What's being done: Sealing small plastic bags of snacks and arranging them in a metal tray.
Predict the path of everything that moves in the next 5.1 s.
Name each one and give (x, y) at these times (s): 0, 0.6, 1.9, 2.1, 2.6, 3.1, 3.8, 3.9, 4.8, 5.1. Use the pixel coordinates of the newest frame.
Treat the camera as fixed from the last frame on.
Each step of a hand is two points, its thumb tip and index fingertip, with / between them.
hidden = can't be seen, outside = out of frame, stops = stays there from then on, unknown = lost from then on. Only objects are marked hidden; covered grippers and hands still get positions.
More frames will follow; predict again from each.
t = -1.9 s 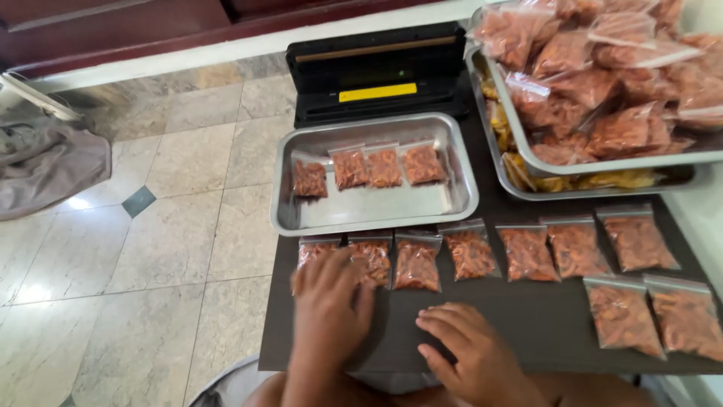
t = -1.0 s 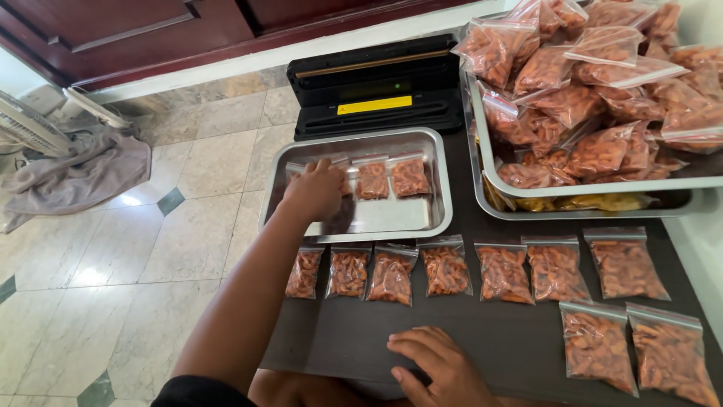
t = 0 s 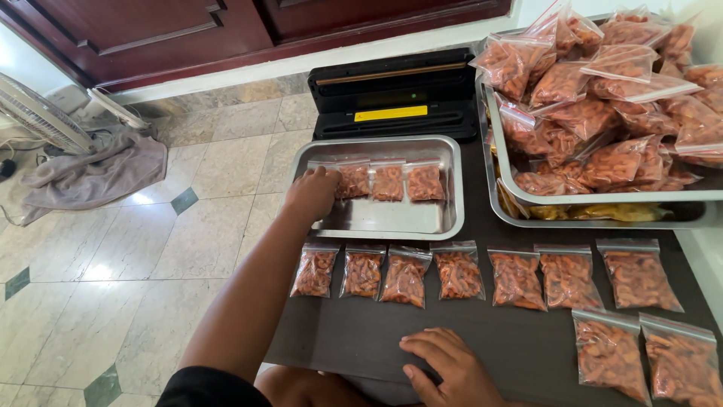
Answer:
small zip bag of orange snacks: (321, 174) (327, 194) stops
small zip bag of orange snacks: (315, 270) (315, 270) (315, 270) (316, 276) (313, 308) (328, 329) (402, 349) (401, 349) (406, 355) (415, 340)
left hand: (322, 192)/(333, 187) (315, 231)/(312, 214) (329, 293)/(310, 288) (317, 297)/(293, 262) (314, 310)/(293, 288) (325, 332)/(314, 311) (404, 350)/(395, 336) (408, 354)/(395, 341) (390, 325)/(383, 337) (411, 351)/(403, 324)
right hand: (408, 366)/(400, 344) (410, 368)/(403, 346) (392, 341)/(399, 337) (395, 350)/(395, 332) (391, 360)/(391, 342) (391, 365)/(391, 346) (428, 336)/(428, 337) (426, 334)/(424, 332) (431, 330)/(430, 333) (446, 322)/(443, 322)

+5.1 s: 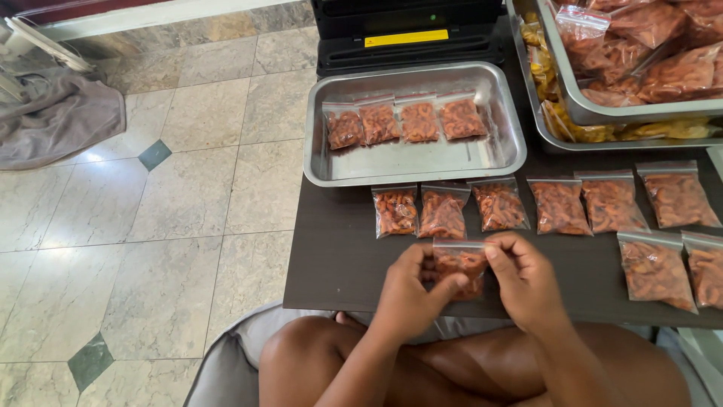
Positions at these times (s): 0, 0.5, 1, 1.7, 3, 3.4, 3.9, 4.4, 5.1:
small zip bag of orange snacks: (459, 269) (434, 256) (471, 255) (469, 263) (358, 156) (350, 157) stops
small zip bag of orange snacks: (395, 210) (395, 210) (395, 210) (395, 210) (395, 210) (397, 210) (399, 230) (454, 252) (453, 276)
left hand: (461, 278)/(447, 254) (423, 264)/(418, 270) (464, 269)/(465, 272) (451, 276)/(448, 261) (339, 166)/(351, 164) (403, 241)/(404, 213) (408, 247)/(380, 208) (461, 272)/(427, 211) (467, 261)/(467, 258)
right hand: (491, 248)/(485, 250) (503, 246)/(495, 252) (485, 272)/(477, 265) (501, 251)/(497, 243) (495, 255)/(468, 254) (484, 266)/(469, 263) (482, 268)/(470, 259) (480, 260)/(481, 237) (469, 257)/(468, 254)

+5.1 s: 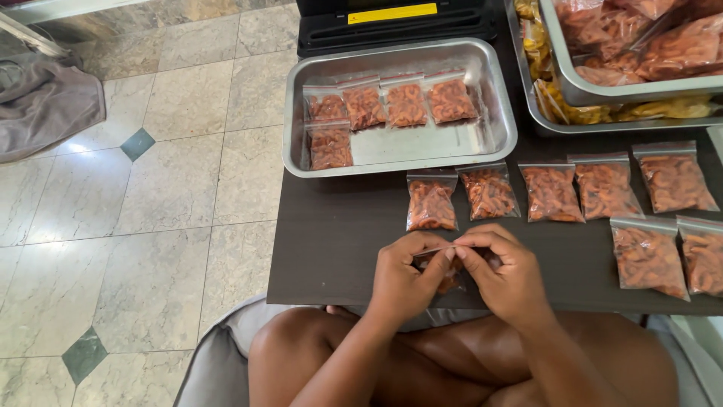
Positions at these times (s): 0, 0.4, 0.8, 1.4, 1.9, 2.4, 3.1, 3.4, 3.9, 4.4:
small zip bag of orange snacks: (441, 267) (447, 260) (451, 240) (448, 243) (453, 256) (458, 249) (450, 253) (429, 235) (439, 246) (437, 236)
left hand: (455, 253)/(454, 249) (421, 235)/(428, 237) (486, 272)/(457, 248) (436, 256)/(434, 231) (466, 277)/(455, 243) (454, 261)/(451, 251) (433, 263)/(438, 250) (437, 253)/(439, 242) (444, 260)/(443, 239) (434, 236)/(439, 237)
right hand: (457, 248)/(455, 245) (470, 244)/(471, 244) (477, 241)/(475, 241) (490, 238)/(488, 216) (483, 241)/(476, 242) (490, 239)/(489, 243) (492, 238)/(484, 237) (488, 244)/(479, 232) (461, 267)/(474, 241) (458, 266)/(446, 258)

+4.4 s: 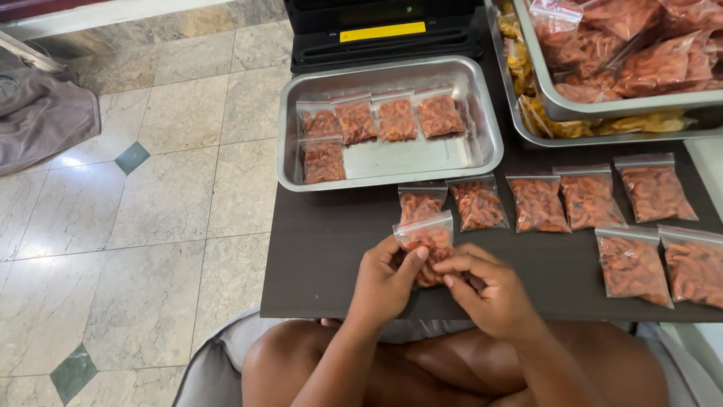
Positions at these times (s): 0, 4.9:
small zip bag of orange snacks: (427, 248) (359, 156)

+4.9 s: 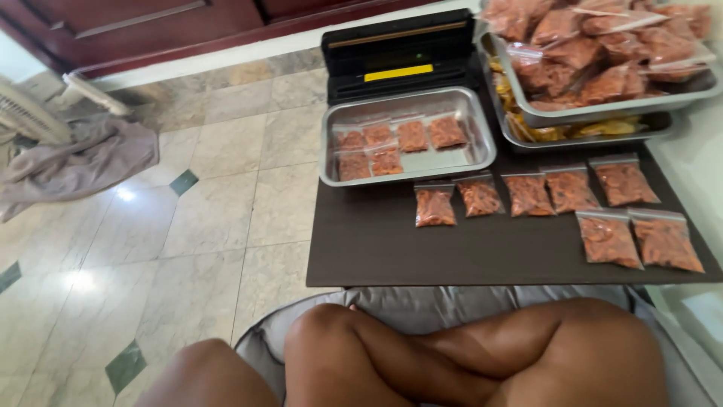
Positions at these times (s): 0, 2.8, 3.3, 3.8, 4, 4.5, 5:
small zip bag of orange snacks: (435, 205) (435, 205) (435, 205) (435, 205) (435, 205) (428, 227) (434, 235)

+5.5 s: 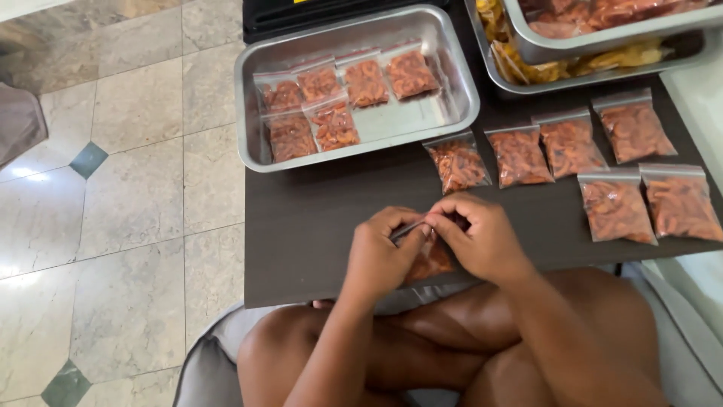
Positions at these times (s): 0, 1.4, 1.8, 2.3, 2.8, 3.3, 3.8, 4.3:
small zip bag of orange snacks: (425, 249) (416, 206) (468, 206) (432, 220) (422, 224) (419, 212) (375, 79) (370, 116)
left hand: (424, 227)/(424, 220) (425, 223)/(404, 215) (422, 234)/(405, 201) (421, 237)/(410, 229) (422, 218)/(419, 228) (413, 220)/(387, 191) (371, 236)/(348, 201) (353, 243)/(351, 202)
right hand: (428, 212)/(428, 213) (435, 225)/(427, 213) (456, 216)/(458, 218) (443, 228)/(448, 192) (447, 223)/(445, 210) (430, 235)/(426, 220) (369, 100)/(369, 85) (338, 111)/(364, 139)

